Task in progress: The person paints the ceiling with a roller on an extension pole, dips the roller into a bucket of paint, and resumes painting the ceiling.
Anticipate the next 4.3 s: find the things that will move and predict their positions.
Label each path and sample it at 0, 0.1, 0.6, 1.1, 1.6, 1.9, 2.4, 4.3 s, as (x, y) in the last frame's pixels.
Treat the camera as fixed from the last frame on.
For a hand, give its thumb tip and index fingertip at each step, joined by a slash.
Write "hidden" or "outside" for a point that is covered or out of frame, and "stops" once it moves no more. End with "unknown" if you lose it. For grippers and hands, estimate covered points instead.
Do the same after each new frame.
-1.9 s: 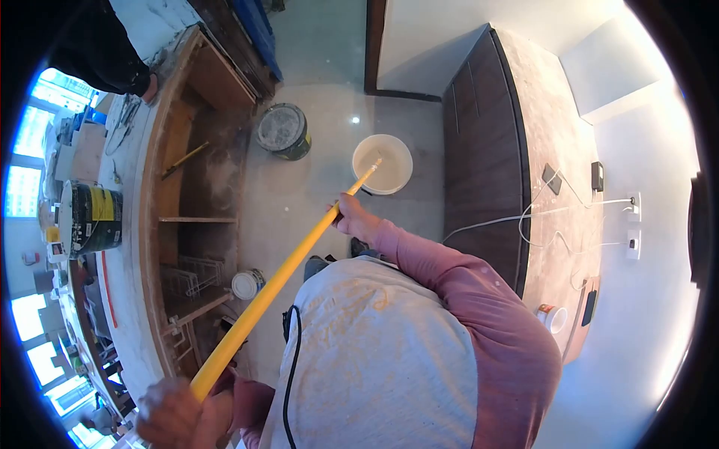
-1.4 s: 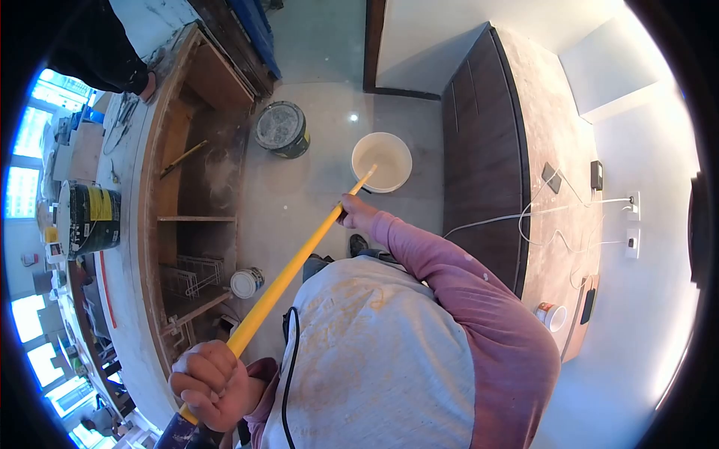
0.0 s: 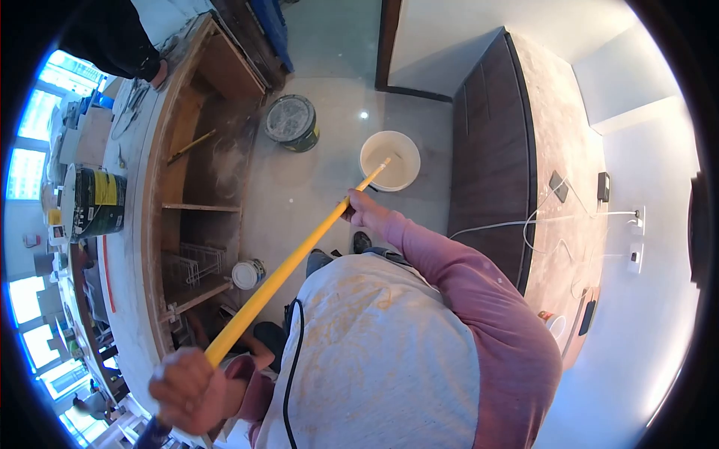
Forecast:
paint roller on yellow extension pole: (329, 221) (331, 220) (327, 222) (325, 227) (328, 220) (323, 225) (325, 223) (314, 242)
left hand: (177, 411)/(189, 409) (185, 389)/(196, 391) (178, 387)/(195, 393) (176, 410)/(191, 409) (176, 400)/(193, 398) (178, 412)/(187, 409) (169, 423)/(184, 419) outside
right hand: (349, 189)/(345, 196) (348, 190)/(344, 197) (346, 191)/(342, 197) (346, 195)/(342, 202) (346, 193)/(341, 199) (342, 195)/(337, 202) (342, 192)/(338, 198) (316, 230)/(319, 236)

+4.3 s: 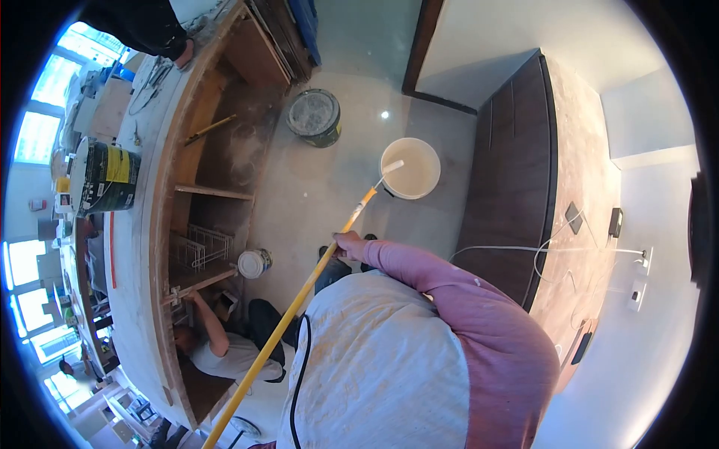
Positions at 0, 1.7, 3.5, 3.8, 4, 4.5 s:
paint roller on yellow extension pole: (331, 249) (266, 317) hidden hidden hidden hidden
left hand: outside (162, 426)/(153, 424) (190, 341)/(195, 322) (182, 362)/(187, 341) (162, 386)/(175, 373) (138, 370)/(152, 350)
right hand: (331, 233)/(334, 239) (323, 248)/(320, 248) unknown

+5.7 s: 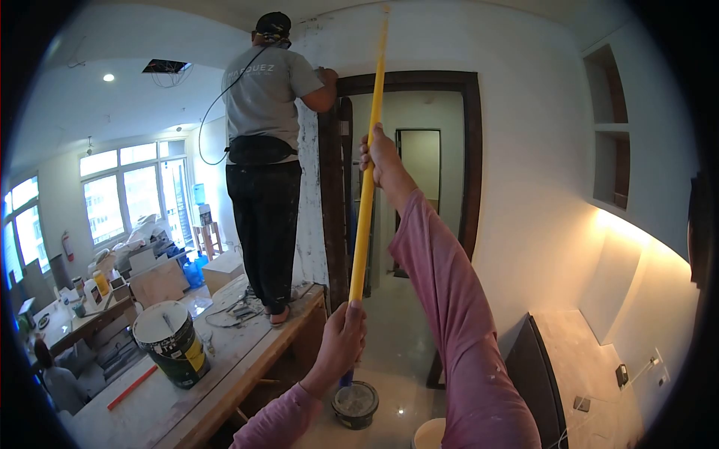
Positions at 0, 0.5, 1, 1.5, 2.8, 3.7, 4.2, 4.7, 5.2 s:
paint roller on yellow extension pole: (371, 152) (363, 151) (302, 158) (161, 212) (340, 147) (387, 136) (320, 151) (193, 213) (191, 243)
left hand: (356, 302)/(364, 321) (349, 308)/(356, 325) (294, 425)/(308, 431) outside (326, 411)/(332, 421) (376, 299)/(378, 320) (315, 437)/(323, 444) outside outside
right hand: (380, 123)/(365, 141) (374, 121)/(359, 140) (313, 158)/(296, 187) (147, 252)/(155, 286) (356, 127)/(336, 154) (392, 103)/(379, 122) (329, 146)/(312, 181) (169, 258)/(183, 299) (146, 307)/(169, 339)

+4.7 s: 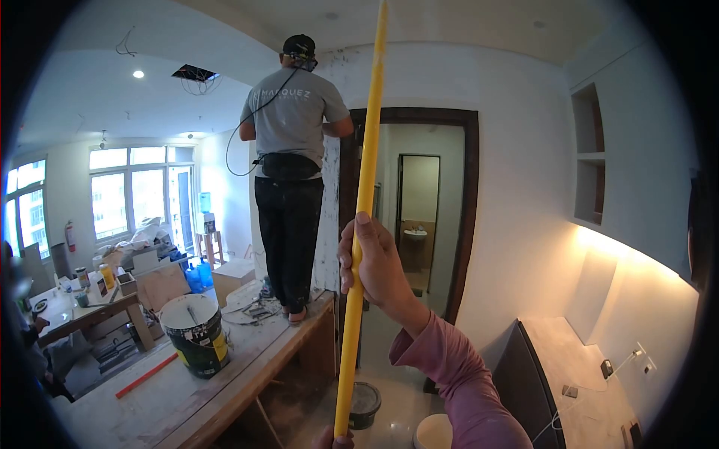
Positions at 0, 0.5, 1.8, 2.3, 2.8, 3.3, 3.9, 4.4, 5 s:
paint roller on yellow extension pole: (365, 196) (376, 207) (439, 172) (433, 172) (439, 198) (459, 212) (472, 185) (467, 178) (470, 173)
left hand: (344, 436)/(352, 437) outside (436, 275)/(435, 285) (419, 339)/(414, 348) (412, 447)/(411, 444) outside (464, 371)/(458, 381) (466, 296)/(463, 305) (470, 302)/(463, 312)
right hand: (368, 212)/(349, 239) (379, 224)/(357, 252) (438, 152)/(428, 163) (434, 165)/(421, 181) (447, 210)/(422, 236) (480, 233)/(450, 264) (470, 176)/(456, 195) (462, 155)/(453, 167) (466, 154)/(457, 167)

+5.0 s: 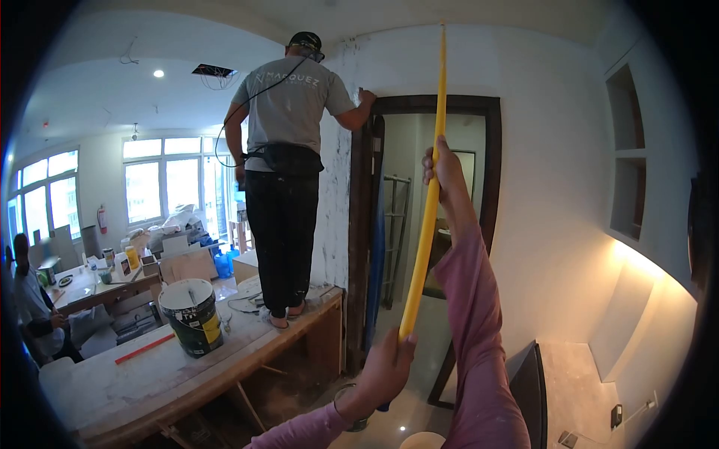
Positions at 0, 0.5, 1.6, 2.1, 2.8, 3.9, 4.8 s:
paint roller on yellow extension pole: (436, 161) (395, 180) (395, 192) (452, 168) (454, 152) (298, 220) (354, 164)
left hand: (415, 338)/(405, 349) outside outside (424, 367)/(420, 375) (434, 319)/(430, 332) outside (316, 375)/(318, 385)
right hand: (443, 137)/(430, 155) (406, 181)/(379, 216) (404, 199)/(375, 238) (458, 137)/(444, 156) (456, 122)/(444, 139) (271, 251)/(261, 297) (370, 138)/(356, 164)

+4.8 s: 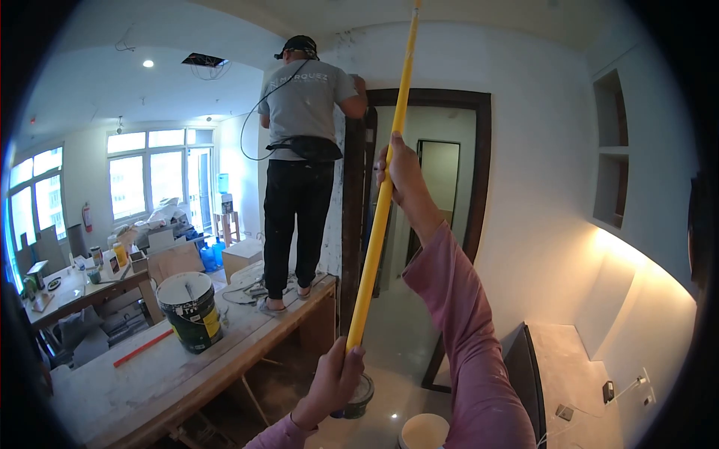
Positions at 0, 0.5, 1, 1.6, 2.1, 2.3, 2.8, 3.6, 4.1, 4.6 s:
paint roller on yellow extension pole: (392, 154) (417, 154) (404, 156) (291, 172) (247, 186) (245, 185) (285, 159) (354, 147) (339, 146) (261, 154)
left hand: (359, 348)/(359, 359) (399, 274)/(396, 289) (381, 307)/(379, 319) (268, 415)/(278, 419) (231, 428)/(246, 428) (232, 424)/(246, 425) (261, 361)/(263, 372) (332, 259)/(329, 271) (315, 279)/(312, 289) (235, 373)/(244, 378)
right hand: (399, 131)/(385, 154) (421, 126)/(410, 140) (407, 134)/(396, 150) (296, 173)/(284, 205) (234, 200)/(229, 234) (232, 201)/(227, 232) (296, 158)/(284, 180) (369, 121)/(359, 133) (355, 122)/(344, 137) (275, 149)/(262, 174)

